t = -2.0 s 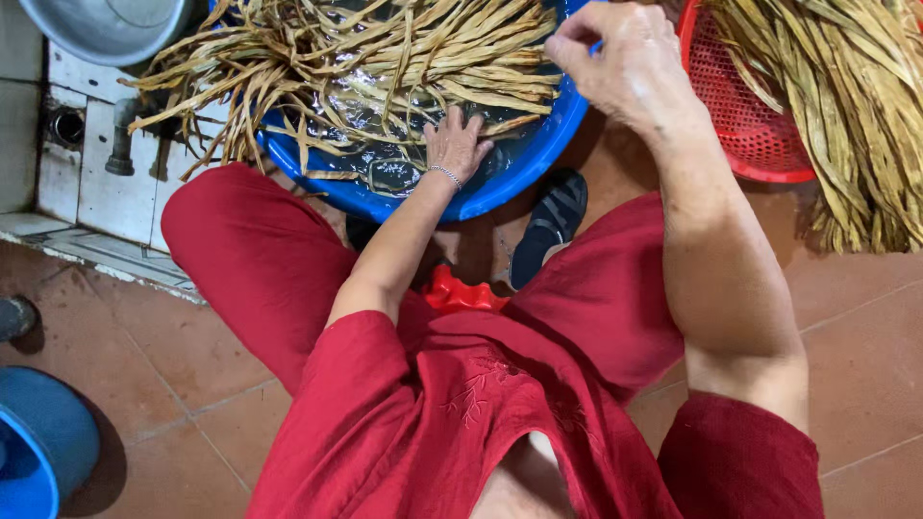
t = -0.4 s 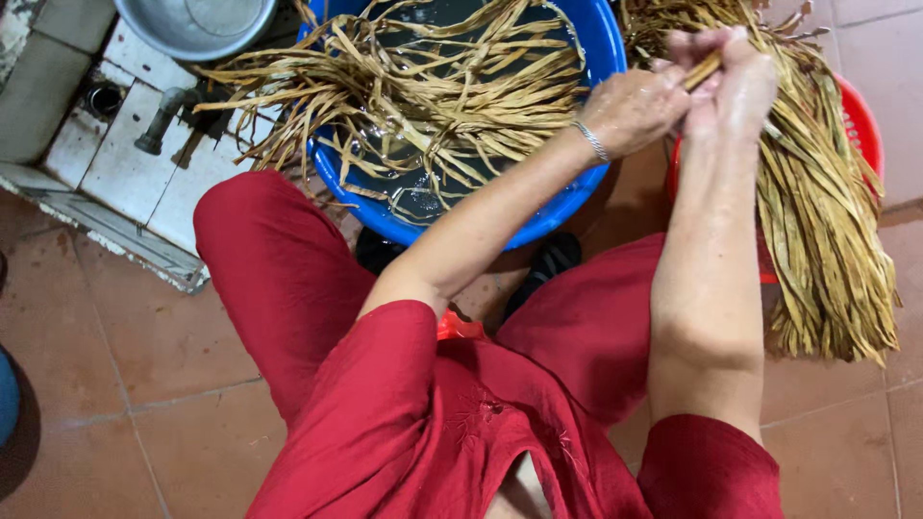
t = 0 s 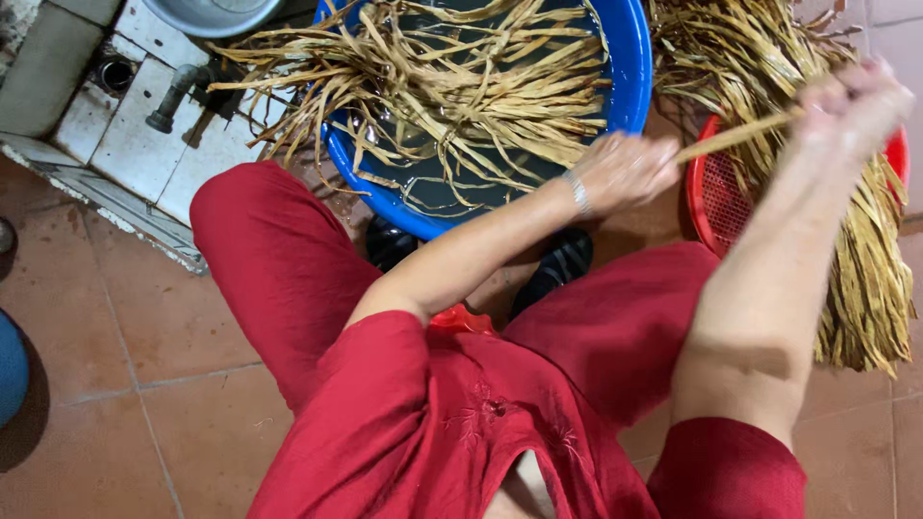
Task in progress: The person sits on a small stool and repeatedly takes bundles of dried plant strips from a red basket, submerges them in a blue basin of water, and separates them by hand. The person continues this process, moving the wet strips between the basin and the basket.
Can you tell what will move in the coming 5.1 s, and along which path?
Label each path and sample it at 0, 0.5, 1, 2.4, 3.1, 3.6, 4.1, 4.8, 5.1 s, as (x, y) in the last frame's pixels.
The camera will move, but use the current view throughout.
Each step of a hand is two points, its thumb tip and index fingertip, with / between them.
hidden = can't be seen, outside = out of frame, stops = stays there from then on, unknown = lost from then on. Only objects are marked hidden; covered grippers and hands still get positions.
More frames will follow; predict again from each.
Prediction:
bunch of long tan plant strips: (685, 153) (630, 207) (636, 189) (620, 188) (637, 157) (611, 170) (635, 174) (621, 173) (602, 192)
left hand: (669, 167)/(655, 163) (526, 221)/(524, 215) (426, 201)/(431, 193) (661, 82)/(660, 107) (632, 174)/(627, 169) (498, 193)/(496, 186) (438, 177)/(443, 175) (534, 55)/(541, 43) (566, 142)/(595, 120)

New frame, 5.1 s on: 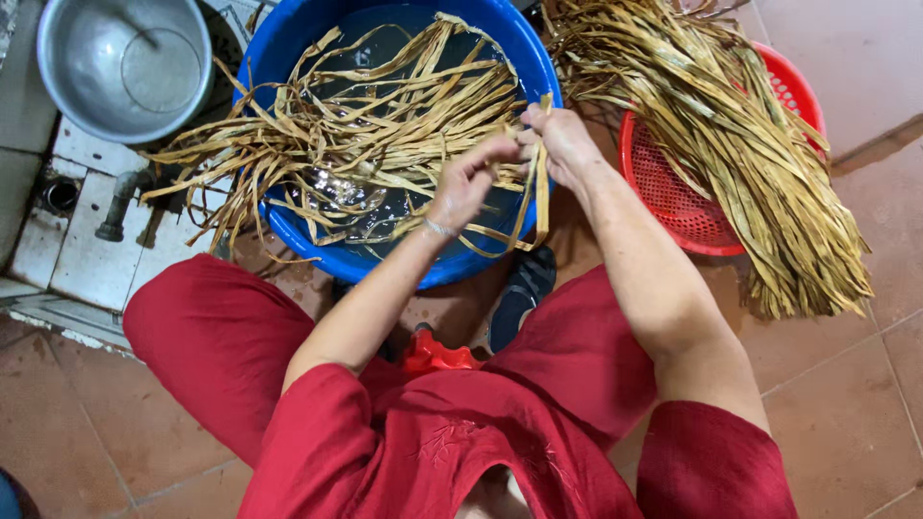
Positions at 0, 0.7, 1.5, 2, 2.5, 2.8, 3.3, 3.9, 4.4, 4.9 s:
bunch of long tan plant strips: (541, 209) (544, 178) (573, 119) (560, 171) (580, 178) (564, 187) (610, 190) (556, 213) (564, 202) (586, 134)
left hand: (490, 172)/(510, 146) (489, 218)/(496, 184) (564, 128)/(562, 126) (530, 212)/(524, 210) (415, 237)/(412, 231) (371, 246)/(374, 241) (437, 201)/(438, 192) (469, 131)/(473, 145) (539, 106)/(545, 118) (568, 148)/(566, 150)
right hand: (531, 105)/(519, 117) (566, 75)/(557, 70) (595, 62)/(582, 70) (773, 40)/(762, 45) (803, 56)/(802, 71) (679, 86)/(678, 99) (736, 91)/(721, 111) (567, 79)/(557, 86) (547, 76)/(544, 85) (672, 21)/(656, 34)

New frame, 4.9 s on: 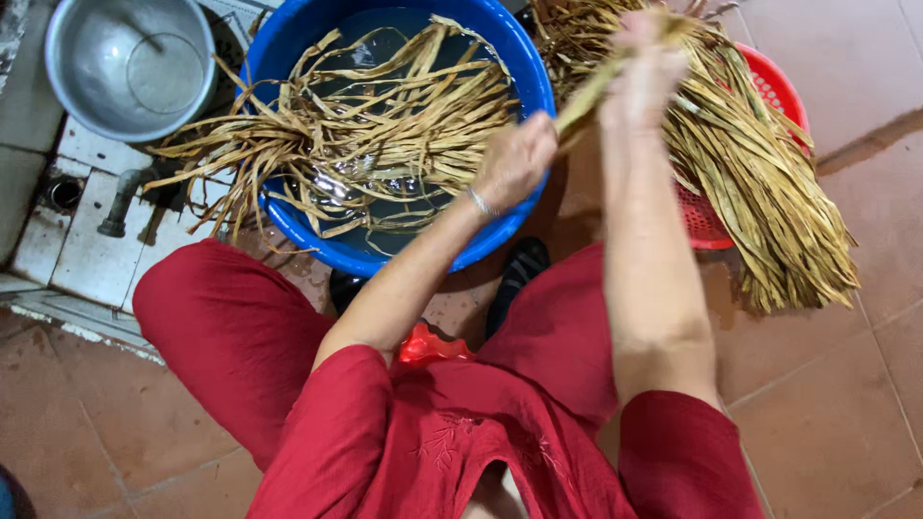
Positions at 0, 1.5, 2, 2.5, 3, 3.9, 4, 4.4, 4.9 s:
bunch of long tan plant strips: (565, 123) (573, 205) (564, 175) (519, 143) (501, 181) (532, 128) (542, 148) (544, 171) (565, 166)
left hand: (548, 136)/(546, 139) (462, 193)/(460, 191) (439, 117)/(435, 123) (486, 97)/(493, 87) (462, 59)/(468, 81) (511, 150)/(507, 162) (506, 169)/(504, 177) (448, 207)/(445, 208) (388, 215)/(391, 206)
right hand: (644, 15)/(629, 27) (636, 109)/(629, 140) (649, 52)/(649, 66) (517, 26)/(515, 34) (468, 42)/(466, 36) (656, 22)/(647, 36) (704, 31)/(697, 39) (765, 73)/(760, 76) (813, 74)/(786, 79)

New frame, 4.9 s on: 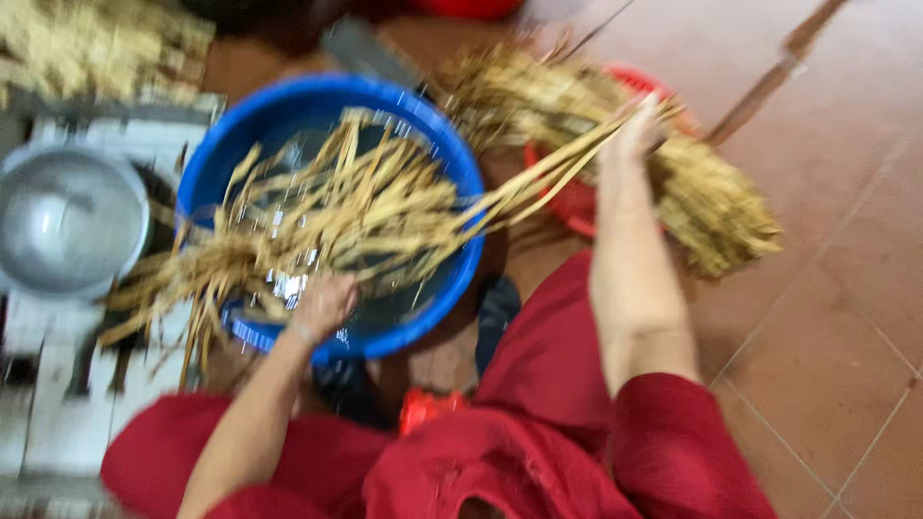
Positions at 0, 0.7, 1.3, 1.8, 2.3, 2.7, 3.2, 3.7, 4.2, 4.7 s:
bunch of long tan plant strips: (498, 205) (509, 197) (512, 214) (520, 159) (537, 169) (513, 198) (529, 201) (484, 212) (499, 202) (487, 200)
left hand: (357, 294)/(358, 284) (420, 246)/(423, 237) (421, 182)/(424, 184) (507, 114)/(507, 98) (529, 189)/(523, 179) (442, 269)/(438, 265) (364, 302)/(362, 303) (388, 242)/(384, 238) (363, 226)/(366, 220) (375, 196)/(380, 192)
right hand: (660, 81)/(642, 90) (552, 116)/(565, 116) (492, 118)/(491, 128) (526, 83)/(518, 87) (636, 47)/(633, 48) (676, 60)/(667, 66) unknown

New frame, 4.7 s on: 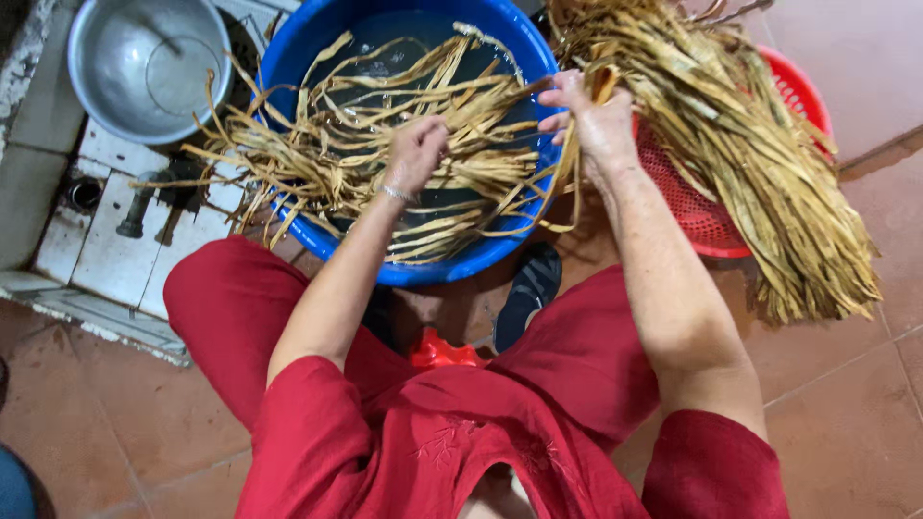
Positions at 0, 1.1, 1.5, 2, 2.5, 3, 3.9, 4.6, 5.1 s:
bunch of long tan plant strips: (562, 173) (559, 167) (556, 146) (560, 152) (583, 142) (605, 151) (608, 189) (587, 172) (562, 162)
left hand: (444, 130)/(450, 128) (548, 109)/(547, 118) (541, 103)/(547, 116) (565, 89)/(561, 115) (591, 89)/(590, 114) (590, 179)/(583, 178) (415, 242)/(415, 239) (458, 178)/(464, 170) (491, 152)/(506, 160)
right hand: (569, 72)/(558, 80) (554, 72)/(558, 66) (565, 41)/(556, 58) (582, 28)/(570, 44) (623, 32)/(607, 43) (727, 59)/(730, 56) unknown

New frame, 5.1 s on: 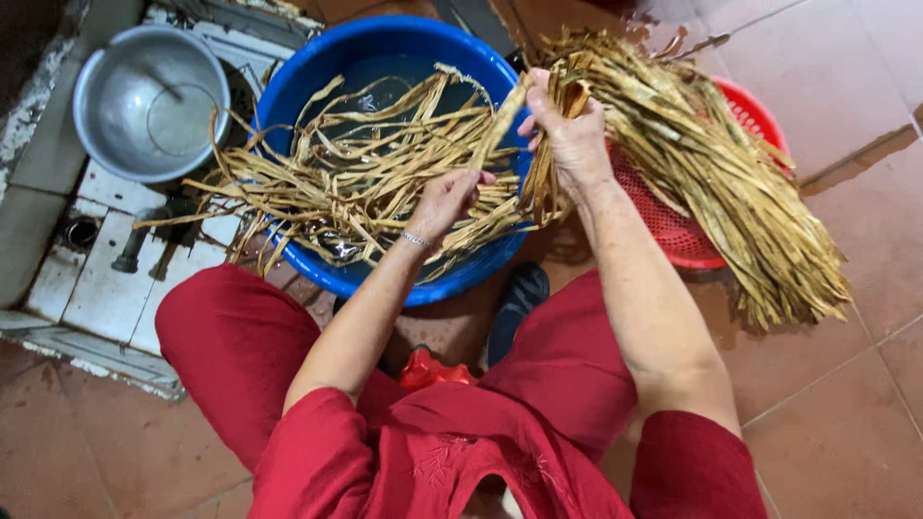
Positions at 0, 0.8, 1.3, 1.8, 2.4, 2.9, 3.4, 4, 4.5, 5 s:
bunch of long tan plant strips: (539, 180) (517, 193) (473, 201) (528, 180) (550, 216) (585, 217) (627, 208) (616, 165) (478, 110) (446, 123)
left hand: (474, 174)/(489, 182) (479, 120)/(489, 139) (460, 120)/(470, 139) (502, 197)/(501, 210) (456, 252)/(452, 256) (404, 253)/(402, 251) (439, 258)/(443, 209) (459, 224)/(457, 217) (472, 203)/(419, 100) (341, 181)/(345, 155)
right hand: (529, 96)/(529, 85) (488, 92)/(494, 82) (451, 93)/(449, 86) (639, 70)/(620, 76) (727, 130)/(717, 133) (827, 165)/(791, 168) (844, 184)/(812, 184) (806, 133)/(795, 133) (678, 63)/(684, 56) unknown

